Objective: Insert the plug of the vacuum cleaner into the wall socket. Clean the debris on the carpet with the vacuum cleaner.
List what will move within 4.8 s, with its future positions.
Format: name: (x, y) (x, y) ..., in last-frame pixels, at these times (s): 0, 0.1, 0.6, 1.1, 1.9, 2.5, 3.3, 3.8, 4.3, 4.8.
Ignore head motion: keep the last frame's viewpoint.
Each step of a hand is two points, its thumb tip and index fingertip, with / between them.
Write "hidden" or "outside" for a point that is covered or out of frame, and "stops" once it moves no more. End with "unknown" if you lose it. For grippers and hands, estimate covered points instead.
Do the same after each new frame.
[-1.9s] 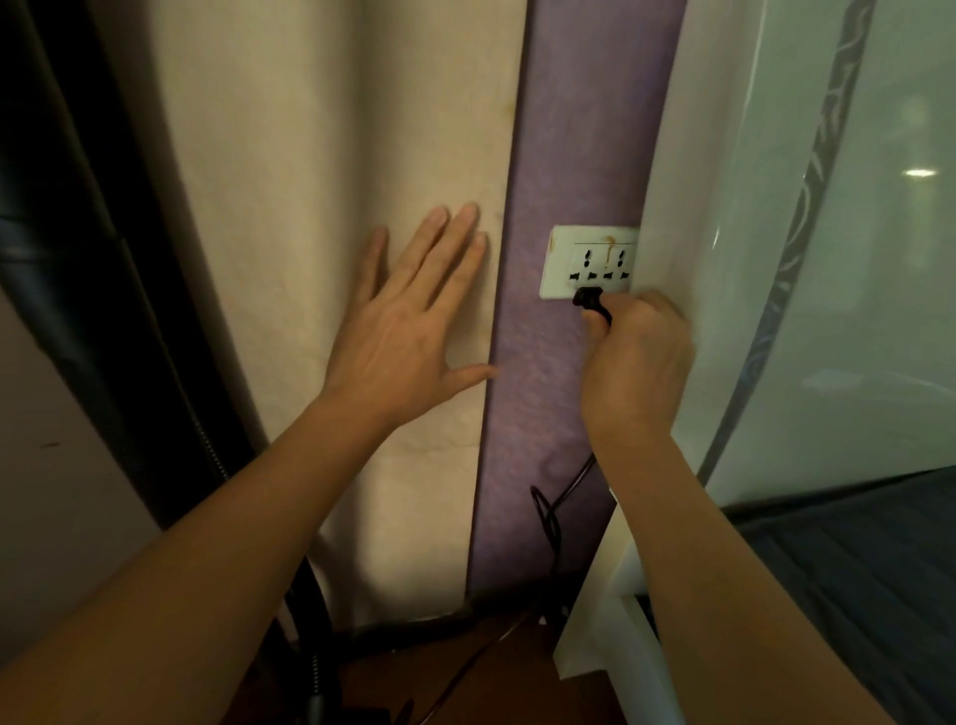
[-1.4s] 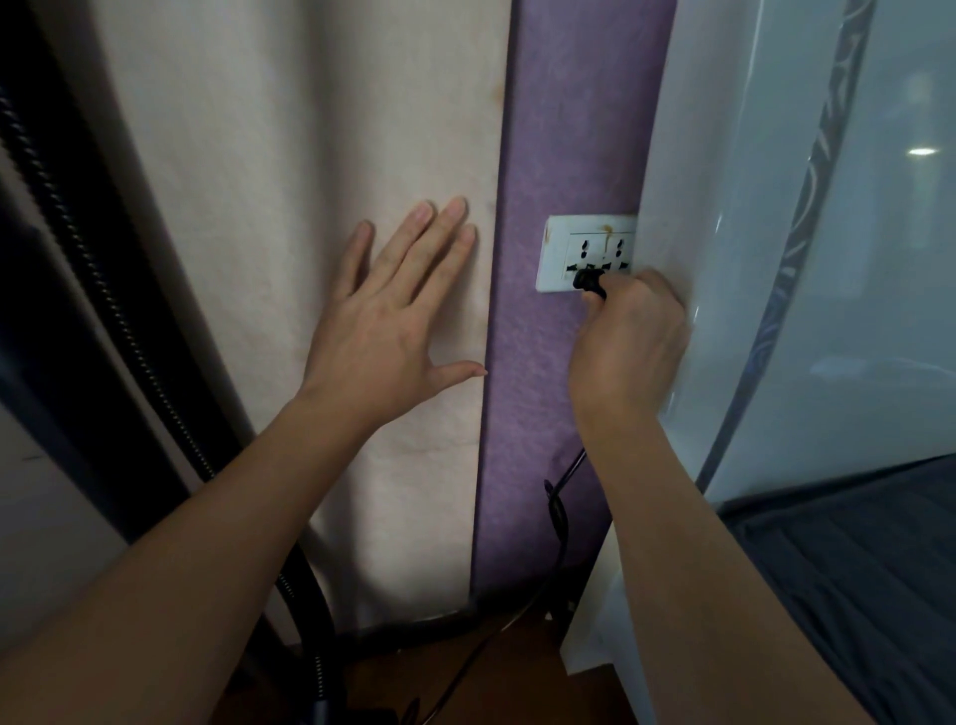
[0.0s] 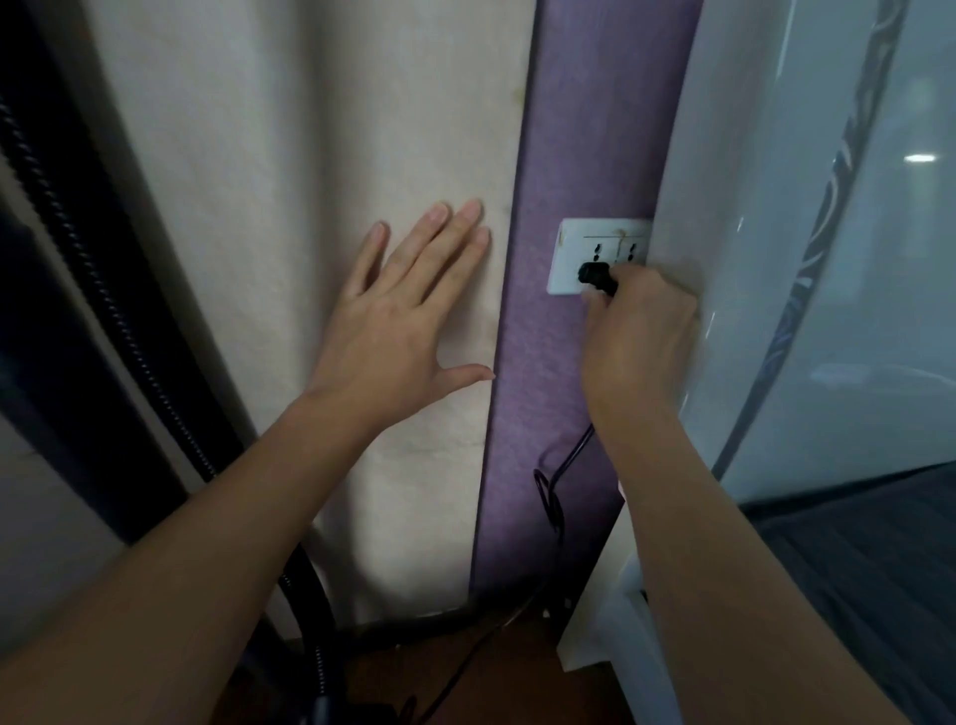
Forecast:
black vacuum cleaner wand with floor nozzle: (90, 433) (90, 433) (90, 433) (90, 433) (90, 433) outside outside outside outside outside
left hand: (485, 363)/(467, 223) (484, 365)/(469, 223) (481, 364)/(465, 242) (533, 295)/(435, 121) unknown
right hand: (609, 290)/(614, 288) (622, 283)/(615, 287) (562, 324)/(581, 273) (640, 261)/(613, 165) outside/(156, 191) outside outside outside unknown

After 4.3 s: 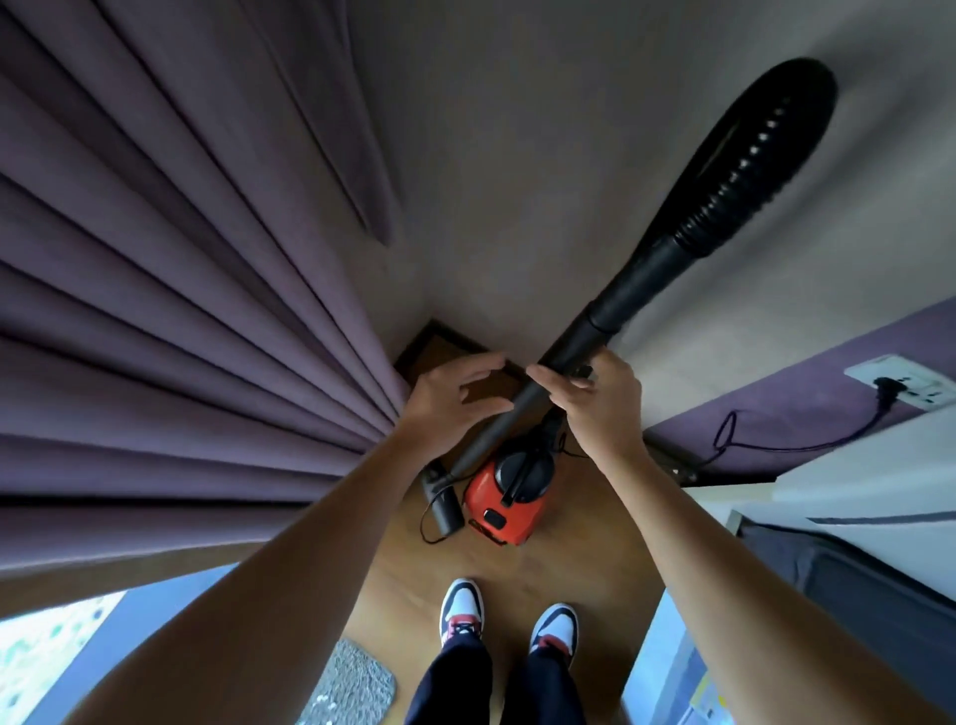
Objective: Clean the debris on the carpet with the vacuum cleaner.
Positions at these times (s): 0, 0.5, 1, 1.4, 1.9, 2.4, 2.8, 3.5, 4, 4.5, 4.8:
black vacuum cleaner wand with floor nozzle: (545, 381) (538, 455) (488, 440) (494, 463) (437, 573) outside outside outside outside (429, 687) (446, 665)
left hand: (509, 407)/(502, 358) (523, 494)/(512, 456) (452, 487)/(429, 452) (473, 497)/(451, 459) (439, 596)/(427, 573) outside/(333, 716) outside outside (417, 711)/(416, 713) (441, 674)/(441, 669) (455, 652)/(456, 649)
right hand: (532, 372)/(550, 364) (535, 461)/(547, 438) (503, 438)/(515, 419) (524, 457)/(531, 438) (420, 694)/(400, 631) outside/(373, 706) outside outside (518, 567)/(489, 537) (524, 557)/(493, 528) (524, 549)/(491, 528)

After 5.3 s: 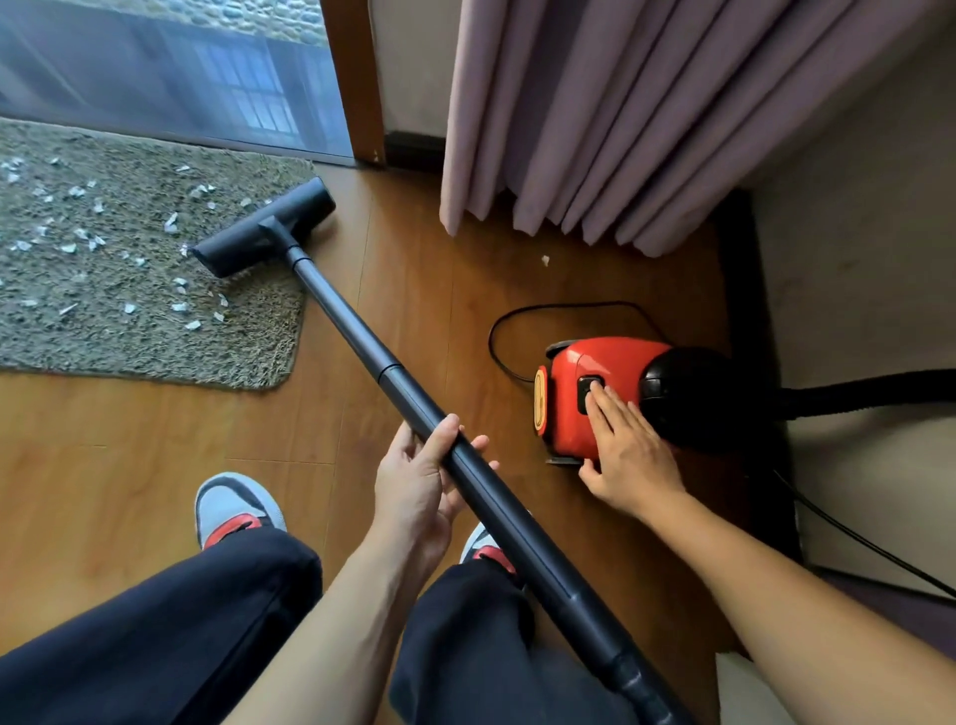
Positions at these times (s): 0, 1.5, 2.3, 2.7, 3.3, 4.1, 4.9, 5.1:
black vacuum cleaner wand with floor nozzle: (424, 419) (83, 451) (111, 449) (161, 498) (81, 382) (136, 388) (167, 336) (226, 368)
left hand: (461, 422)/(449, 412) (177, 403)/(174, 406) (193, 435)/(186, 435) (232, 478)/(227, 478) (154, 375)/(141, 362) (211, 388)/(186, 366) (249, 353)/(207, 352) (295, 375)/(245, 386)
right hand: (584, 467)/(593, 395) outside/(155, 591) (110, 624)/(136, 524) (162, 709)/(208, 586) (63, 507)/(99, 434) (145, 526)/(163, 465) (203, 463)/(209, 387) (290, 513)/(294, 432)

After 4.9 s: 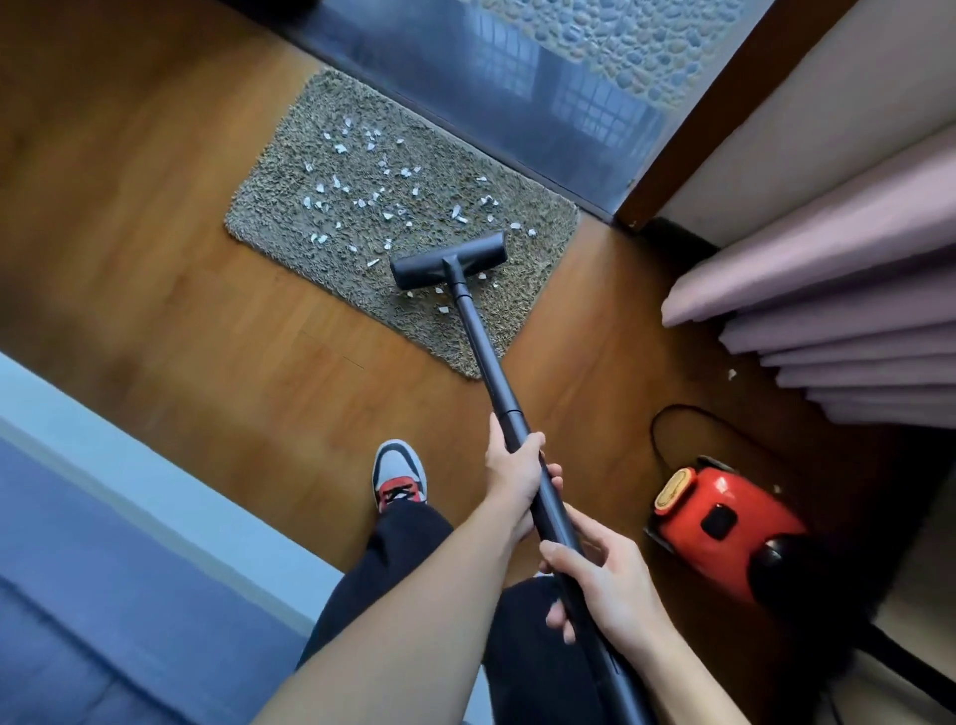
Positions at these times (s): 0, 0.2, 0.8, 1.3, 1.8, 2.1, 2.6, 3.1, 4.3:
black vacuum cleaner wand with floor nozzle: (512, 423) (538, 461) (552, 481) (494, 388) (447, 321) (477, 350) (555, 454) (557, 470) (499, 311)
left hand: (543, 443)/(507, 413) (568, 475)/(522, 448) (576, 492)/(548, 465) (516, 399)/(505, 380) (471, 335)/(452, 321) (502, 371)/(477, 348) (584, 470)/(541, 440) (585, 482)/(536, 451) (520, 336)/(494, 311)
right hand: (544, 549)/(548, 495) (579, 600)/(579, 540) (592, 615)/(594, 550) (515, 488)/(516, 448) (457, 398)/(467, 365) (492, 443)/(500, 407) (593, 581)/(597, 522) (589, 597)/(595, 541) (496, 393)/(503, 369)

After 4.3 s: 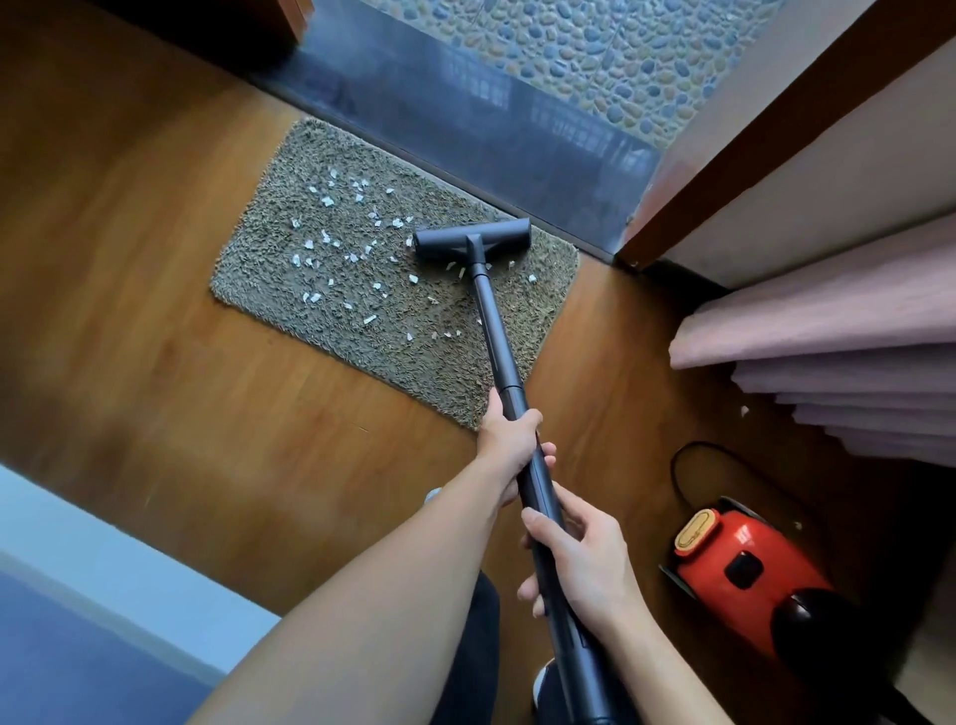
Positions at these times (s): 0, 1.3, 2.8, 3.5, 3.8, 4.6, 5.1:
black vacuum cleaner wand with floor nozzle: (515, 404) (451, 431) (587, 478) (556, 387) (583, 434) (570, 445) (533, 378)
left hand: (537, 422)/(506, 390) (479, 447)/(456, 424) (606, 497)/(577, 463) (575, 404)/(549, 384) (597, 449)/(571, 425) (586, 456)/(566, 434) (550, 394)/(540, 380)
right hand: (525, 513)/(528, 478) (475, 548)/(470, 497) (621, 608)/(624, 553) (575, 482)/(574, 451) (605, 542)/(610, 526) (596, 559)/(594, 527) (550, 471)/(544, 455)

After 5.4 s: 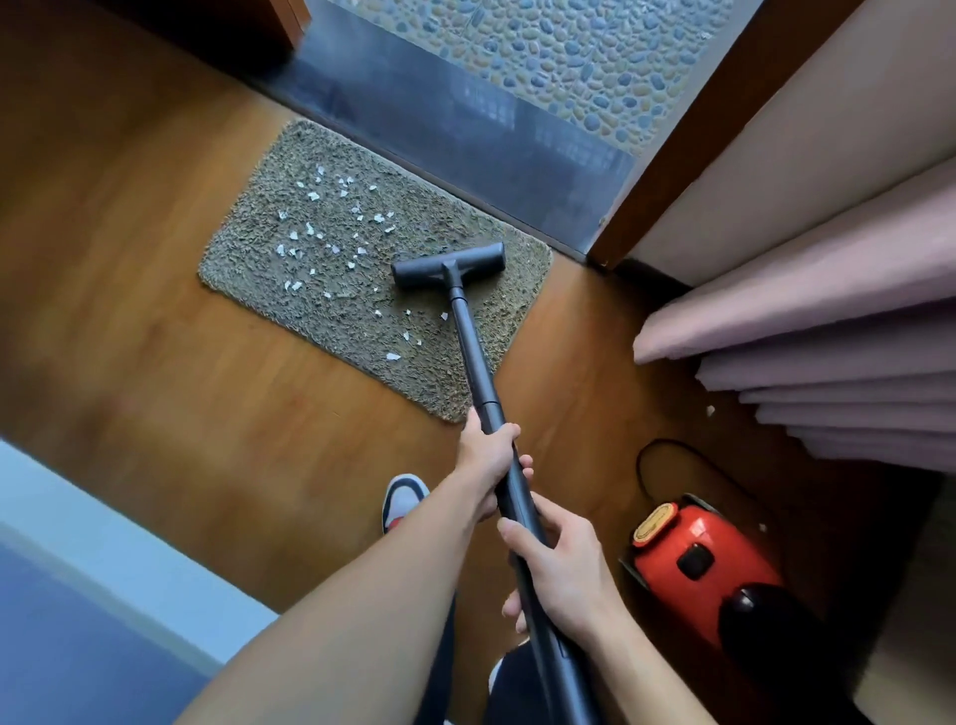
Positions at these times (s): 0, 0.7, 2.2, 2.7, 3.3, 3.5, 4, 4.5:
black vacuum cleaner wand with floor nozzle: (491, 417) (513, 565) (482, 514) (478, 512) (383, 429) (378, 424) (433, 496) (399, 470)
left hand: (515, 435)/(495, 414) (544, 569)/(509, 542) (513, 521)/(478, 498) (507, 517)/(473, 495) (417, 440)/(397, 426) (413, 436)/(392, 423) (468, 502)/(441, 481) (437, 473)/(416, 458)
right hand: (503, 520)/(500, 494) (563, 722)/(550, 656) (519, 641)/(515, 588) (510, 635)/(512, 585) (395, 523)/(398, 502) (386, 519)/(389, 492) (456, 616)/(455, 578) (424, 588)/(427, 539)

